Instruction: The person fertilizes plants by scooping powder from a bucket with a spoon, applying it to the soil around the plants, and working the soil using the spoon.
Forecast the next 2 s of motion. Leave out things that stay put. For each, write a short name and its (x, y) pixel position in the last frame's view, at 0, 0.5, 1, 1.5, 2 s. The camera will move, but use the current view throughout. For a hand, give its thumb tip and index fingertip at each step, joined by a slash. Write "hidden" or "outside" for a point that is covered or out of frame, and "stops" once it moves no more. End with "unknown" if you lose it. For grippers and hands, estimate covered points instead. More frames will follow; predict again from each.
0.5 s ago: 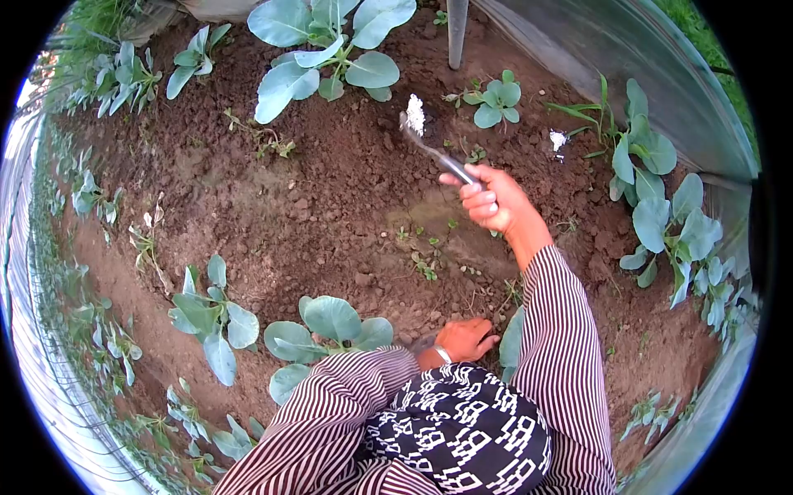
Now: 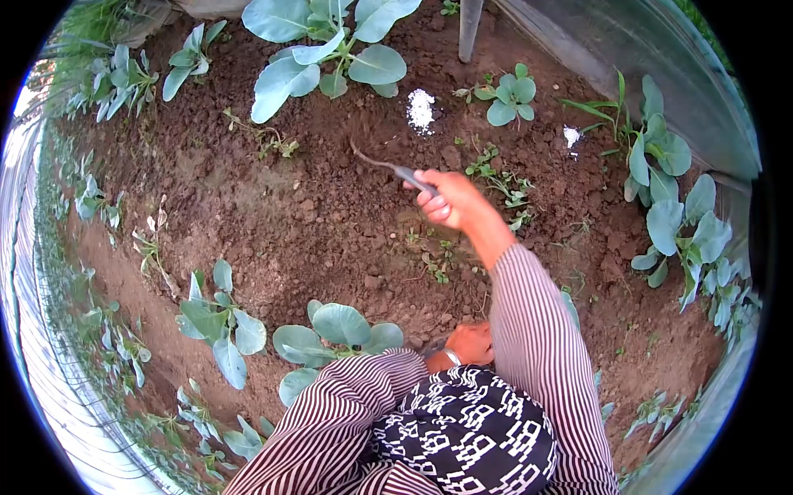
metal spoon with dark handle: (395, 168) (402, 219) (442, 200) (563, 262) (580, 276)
left hand: (491, 351)/(491, 336) (501, 345)/(500, 332) (503, 338)/(498, 333) (465, 92)/(459, 79) (416, 155)/(409, 144)
right hand: (421, 174)/(409, 187) (434, 217)/(421, 232) (467, 210)/(458, 218) (580, 296)/(560, 288) (591, 311)/(572, 299)

